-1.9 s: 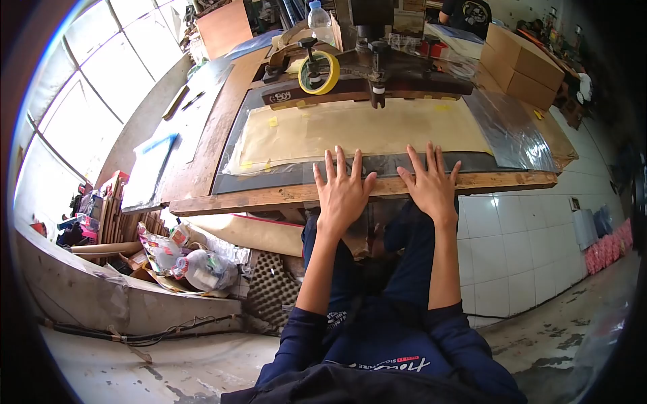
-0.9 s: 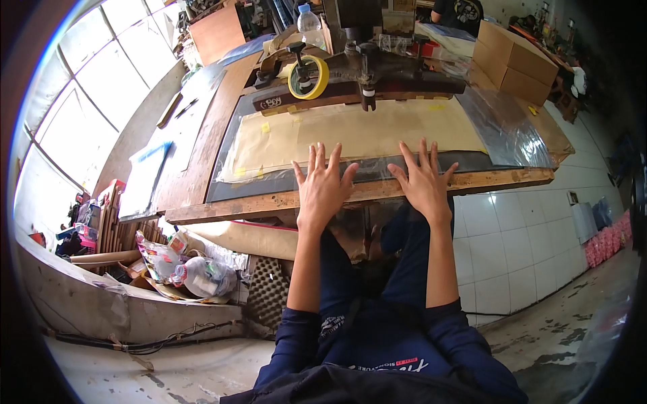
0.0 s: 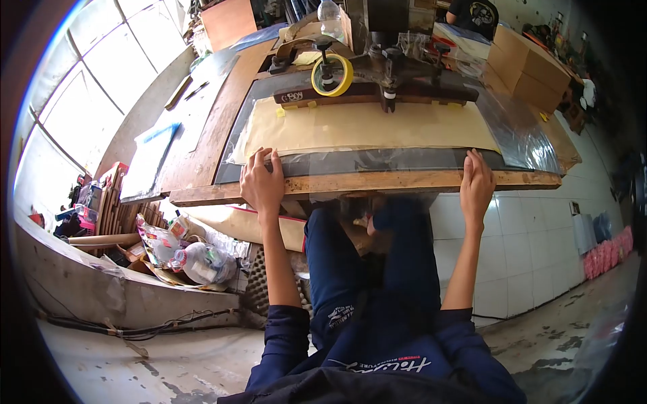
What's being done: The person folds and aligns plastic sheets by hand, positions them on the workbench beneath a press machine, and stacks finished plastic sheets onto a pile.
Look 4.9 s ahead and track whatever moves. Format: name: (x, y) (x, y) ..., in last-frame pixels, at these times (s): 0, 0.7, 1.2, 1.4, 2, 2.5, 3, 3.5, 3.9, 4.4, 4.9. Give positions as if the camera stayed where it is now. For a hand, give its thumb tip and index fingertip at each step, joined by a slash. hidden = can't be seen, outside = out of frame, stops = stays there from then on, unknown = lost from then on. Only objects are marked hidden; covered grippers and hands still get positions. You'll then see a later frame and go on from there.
shiny bluish stack of plastic sheets: (520, 133) (520, 133) (520, 133) (520, 133) (520, 133) (523, 132) (528, 159) (411, 75) (214, 132) (348, 94) (561, 95)
right hand: (466, 159)/(470, 153) (465, 168)/(470, 157) (467, 172)/(470, 160) (467, 171)/(470, 159) (469, 172)/(469, 159) (505, 162)/(521, 154) (528, 200)/(528, 182) (524, 104)/(502, 74) (253, 125)/(249, 117) (446, 101)/(426, 89) (565, 155)/(564, 130)

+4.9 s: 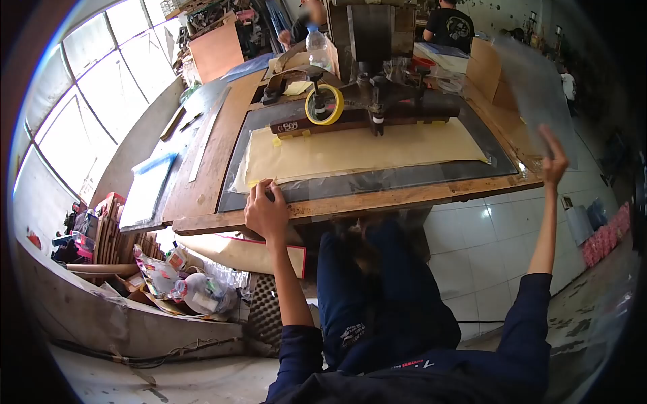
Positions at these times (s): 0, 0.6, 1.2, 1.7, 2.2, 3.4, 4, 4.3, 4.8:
shiny bluish stack of plastic sheets: (536, 96) (507, 147) stops
left hand: (272, 184)/(269, 182) (271, 186)/(269, 184) (269, 208)/(277, 210) (271, 207)/(277, 210) (271, 208)/(278, 210) (271, 208)/(278, 210) (272, 210)/(279, 213) (272, 212)/(279, 215) (274, 216)/(279, 214)
right hand: (546, 152)/(542, 129) (451, 157)/(452, 152) (465, 169)/(463, 165) (466, 172)/(464, 166) (466, 173)/(462, 168) (466, 173)/(462, 167) (466, 172)/(465, 165) (465, 176)/(463, 168) (464, 183)/(462, 172)

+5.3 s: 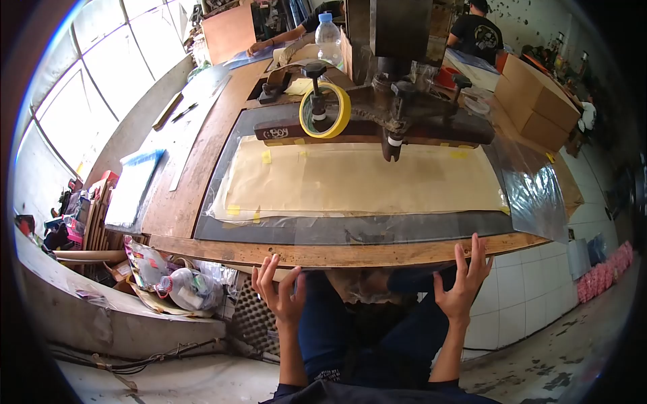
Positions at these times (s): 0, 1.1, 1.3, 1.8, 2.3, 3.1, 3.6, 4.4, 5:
clear plastic sheet: (380, 237) (377, 244) (379, 246) (390, 254) (385, 263) (387, 217) (392, 207) (408, 194) (387, 201)
left hand: (298, 272)/(295, 268) (302, 278)/(300, 280) (303, 280)/(300, 281) (323, 298)/(315, 300) (287, 354)/(296, 345) (323, 206)/(328, 171) (306, 190)/(298, 174) (262, 175)/(258, 161) (296, 192)/(291, 170)
right hand: (439, 272)/(458, 245) (461, 260)/(455, 249) (462, 260)/(455, 249) (479, 259)/(470, 249) (485, 353)/(467, 323) (450, 201)/(445, 177) (476, 173)/(480, 173) (532, 168)/(532, 166) (539, 170)/(537, 169)

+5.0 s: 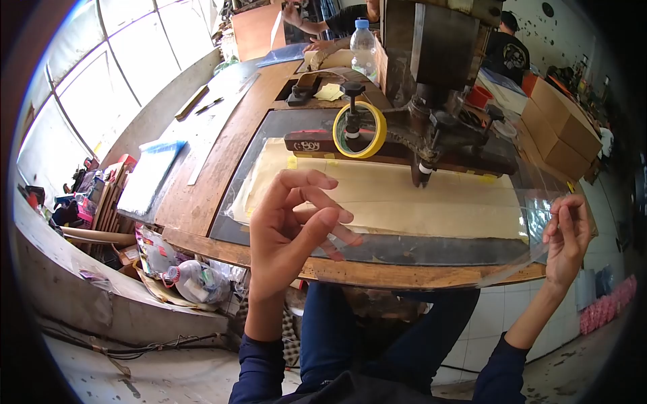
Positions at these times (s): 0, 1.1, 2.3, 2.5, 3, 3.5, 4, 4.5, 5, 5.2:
clear plastic sheet: (425, 230) (410, 242) (406, 244) (400, 244) (404, 244) (393, 250) stops
left hand: (331, 211)/(327, 187) (381, 210)/(404, 192) (345, 246)/(344, 199) (325, 237)/(321, 199) (290, 225)/(277, 205) (289, 224)/(280, 205) (285, 225)/(281, 206) stops
right hand: (564, 206)/(563, 205) (446, 214)/(432, 202) (443, 248)/(451, 217) (447, 250)/(455, 219) (393, 291)/(413, 250) (392, 248)/(409, 212) (394, 225)/(406, 192) (392, 222)/(406, 189) stops

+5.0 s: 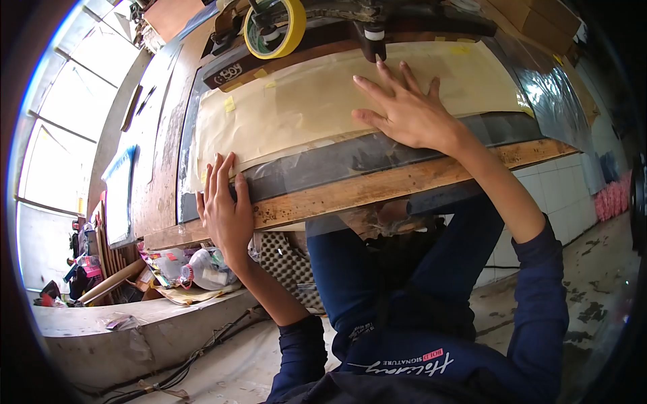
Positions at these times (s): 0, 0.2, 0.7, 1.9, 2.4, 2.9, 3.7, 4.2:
right hand: (356, 118)/(362, 77) (355, 118)/(363, 76) (396, 146)/(403, 96) (449, 208)/(461, 161) (443, 260)/(444, 233) (399, 217)/(401, 215) (396, 221)/(398, 220) (397, 221)/(398, 220)

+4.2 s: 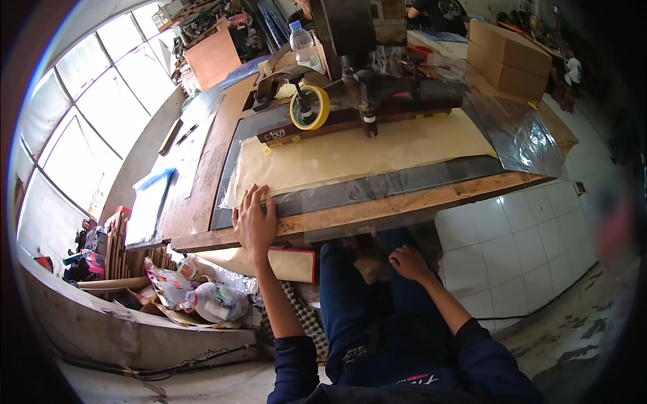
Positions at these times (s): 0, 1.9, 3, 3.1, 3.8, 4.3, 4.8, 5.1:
clear plastic sheet: (370, 187) (370, 187) (370, 187) (370, 187) (354, 193) (346, 191) (359, 207) (366, 189)
right hand: (391, 261)/(392, 261) (380, 284)/(379, 281) (347, 270)/(338, 260) (342, 262)/(331, 251) (366, 213)/(359, 204) (388, 202)/(369, 190) (403, 300)/(378, 277) (390, 167)/(382, 156)

